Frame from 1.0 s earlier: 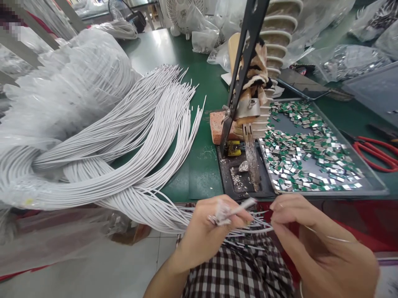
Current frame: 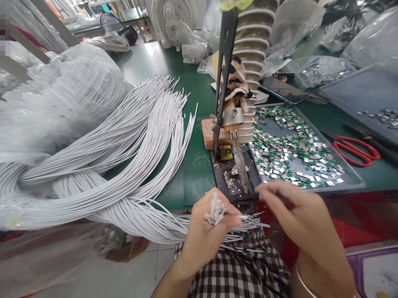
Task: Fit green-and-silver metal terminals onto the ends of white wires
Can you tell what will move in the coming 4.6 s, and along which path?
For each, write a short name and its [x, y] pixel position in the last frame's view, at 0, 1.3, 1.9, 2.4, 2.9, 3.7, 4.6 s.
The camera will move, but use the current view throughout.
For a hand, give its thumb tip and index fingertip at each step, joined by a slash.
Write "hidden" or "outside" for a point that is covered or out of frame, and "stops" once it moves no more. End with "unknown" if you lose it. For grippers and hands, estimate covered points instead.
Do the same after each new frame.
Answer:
bunch of white wires: [216, 212] [220, 196] [219, 192] [222, 198] [218, 189] [223, 197] [167, 226]
thin solder wire: hidden [289, 208] [296, 218] [294, 204] [291, 210] [288, 204] [243, 251]
left hand: [245, 211]/[243, 219] [239, 199]/[239, 207] [240, 197]/[238, 206] [240, 201]/[240, 210] [240, 196]/[236, 208] [244, 206]/[241, 218] [176, 212]/[195, 222]
right hand: [264, 186]/[258, 193] [252, 195]/[250, 193] [257, 196]/[251, 192] [265, 195]/[255, 203] [265, 196]/[258, 194] [261, 194]/[251, 186] [207, 233]/[200, 228]

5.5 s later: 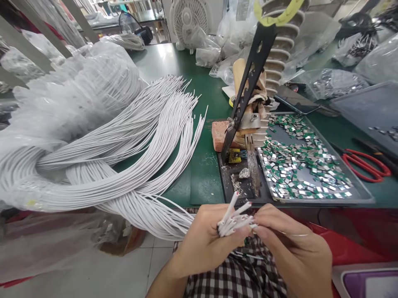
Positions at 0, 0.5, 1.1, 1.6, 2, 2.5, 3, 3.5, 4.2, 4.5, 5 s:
bunch of white wires: [233, 220] [228, 217] [232, 199] [231, 196] [236, 191] [235, 194] [238, 189] [235, 183] [226, 204] [228, 209] [221, 202]
thin solder wire: [294, 234] [300, 219] [308, 203] [302, 221] [307, 221] [308, 226] [300, 211] [306, 230] [300, 225] [289, 230] [293, 225]
green-and-silver terminal: hidden hidden [265, 202] [255, 200] [260, 197] [258, 200] [254, 198] [258, 194] hidden hidden hidden
left hand: [249, 222]/[244, 245] [252, 223]/[256, 228] [244, 205]/[250, 219] [243, 200]/[248, 217] [245, 198]/[247, 214] [243, 200]/[246, 217] [248, 203]/[240, 215] [248, 198]/[242, 211] [247, 212]/[247, 226] [250, 219]/[252, 230] [248, 219]/[247, 223]
right hand: [253, 224]/[250, 229] [271, 191]/[266, 199] [269, 194]/[264, 196] [257, 205]/[257, 205] [267, 203]/[263, 201] [273, 210]/[267, 209] [273, 200]/[256, 202] [266, 206]/[267, 197] [259, 216]/[264, 223] [250, 217]/[245, 220] [272, 184]/[266, 190]

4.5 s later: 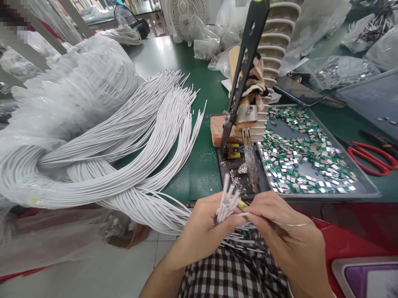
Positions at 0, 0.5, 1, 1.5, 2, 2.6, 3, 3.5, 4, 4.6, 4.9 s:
bunch of white wires: [226, 204] [218, 197] [222, 191] [228, 186] [229, 186] [231, 183] [240, 191] [231, 179] [239, 194] [237, 209] [238, 207]
thin solder wire: [287, 224] [291, 219] [295, 215] [298, 210] [304, 216] [304, 217] [292, 205] [302, 222] [326, 236] [311, 236] [307, 225]
green-and-silver terminal: hidden hidden hidden [253, 193] [254, 194] [258, 194] [255, 195] [254, 189] [258, 203] hidden hidden
left hand: [248, 214]/[250, 224] [246, 214]/[244, 218] [240, 201]/[242, 210] [240, 195]/[246, 205] [241, 195]/[244, 208] [243, 194]/[243, 208] [248, 199]/[243, 214] [246, 194]/[242, 210] [249, 208]/[245, 224] [251, 215]/[250, 237] [248, 209]/[247, 233]
right hand: [248, 212]/[243, 215] [272, 179]/[265, 185] unknown

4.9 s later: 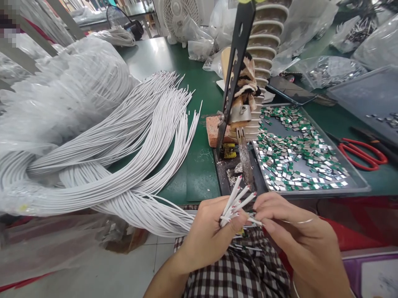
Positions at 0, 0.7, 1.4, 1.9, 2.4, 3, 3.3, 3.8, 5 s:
bunch of white wires: [234, 207] [228, 208] [230, 190] [229, 189] [228, 185] [235, 189] [227, 182] [223, 186] [220, 207]
thin solder wire: [301, 222] [288, 206] [292, 206] [294, 212] [297, 216] [291, 208] [297, 217] [296, 222] [284, 227]
left hand: [244, 209]/[245, 232] [246, 208]/[248, 224] [239, 195]/[248, 207] [239, 195]/[246, 206] [237, 191]/[243, 203] [243, 197]/[243, 211] [241, 193]/[241, 204] [240, 194]/[240, 207] [238, 210]/[239, 228]
right hand: [258, 215]/[254, 224] [268, 195]/[261, 207] [260, 191]/[254, 191] [267, 197]/[252, 190] [259, 201]/[253, 190] [260, 194]/[249, 195] [265, 198]/[259, 193] [259, 204]/[258, 199] [246, 217]/[239, 219]

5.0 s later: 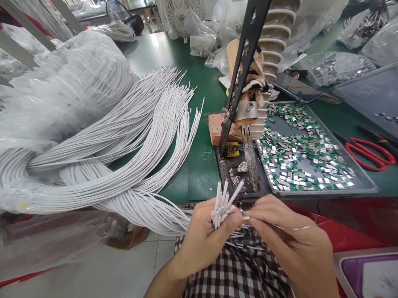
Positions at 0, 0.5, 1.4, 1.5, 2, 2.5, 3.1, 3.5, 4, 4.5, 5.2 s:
bunch of white wires: [223, 207] [227, 209] [234, 198] [233, 198] [235, 197] [238, 188] [242, 201] [233, 187] [228, 189] [232, 205] [228, 208]
thin solder wire: [291, 228] [294, 224] [300, 216] [300, 216] [308, 218] [307, 217] [296, 202] [301, 215] [302, 219] [307, 214] [296, 221]
green-and-silver terminal: hidden hidden [255, 199] [255, 199] [258, 200] [259, 190] [256, 191] [254, 192] [251, 190] hidden hidden
left hand: [242, 210]/[243, 228] [249, 216]/[249, 220] [244, 199]/[253, 214] [243, 199]/[253, 214] [242, 199]/[251, 210] [243, 192]/[251, 200] [248, 201]/[248, 215] [247, 196]/[243, 208] [247, 197]/[244, 209] [250, 206]/[256, 218] [257, 215]/[247, 227]
right hand: [251, 217]/[244, 220] [280, 178]/[277, 182] [259, 199]/[254, 198] [259, 200]/[254, 198] [277, 200]/[259, 191] [263, 199]/[260, 195] [266, 194]/[258, 203] [271, 199]/[264, 196] [265, 202]/[263, 196] [265, 203]/[267, 207] [257, 216]/[252, 224]

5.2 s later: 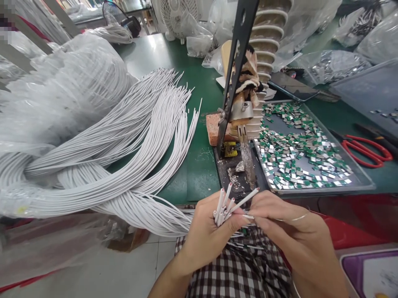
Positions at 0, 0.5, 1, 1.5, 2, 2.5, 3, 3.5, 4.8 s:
bunch of white wires: [226, 208] [227, 210] [224, 202] [228, 200] [227, 195] [225, 197] [227, 190] [222, 184] [238, 216]
thin solder wire: [292, 219] [305, 209] [317, 200] [302, 213] [300, 213] [299, 218] [297, 205] [300, 216] [298, 221]
green-and-silver terminal: hidden hidden [271, 194] [255, 195] [256, 193] [255, 194] [252, 193] [253, 188] hidden
left hand: [255, 214]/[245, 226] [256, 221]/[254, 222] [241, 202]/[250, 211] [241, 199]/[251, 208] [241, 194]/[249, 204] [241, 195]/[245, 211] [244, 198]/[242, 212] [245, 194]/[245, 206] [262, 221]/[252, 233]
right hand: [254, 215]/[249, 223] [272, 161]/[269, 164] [272, 189]/[274, 195] [255, 196]/[256, 197] [265, 198]/[261, 195] [265, 204]/[262, 200] [266, 195]/[250, 192] [261, 198]/[260, 192] [254, 210]/[248, 215]

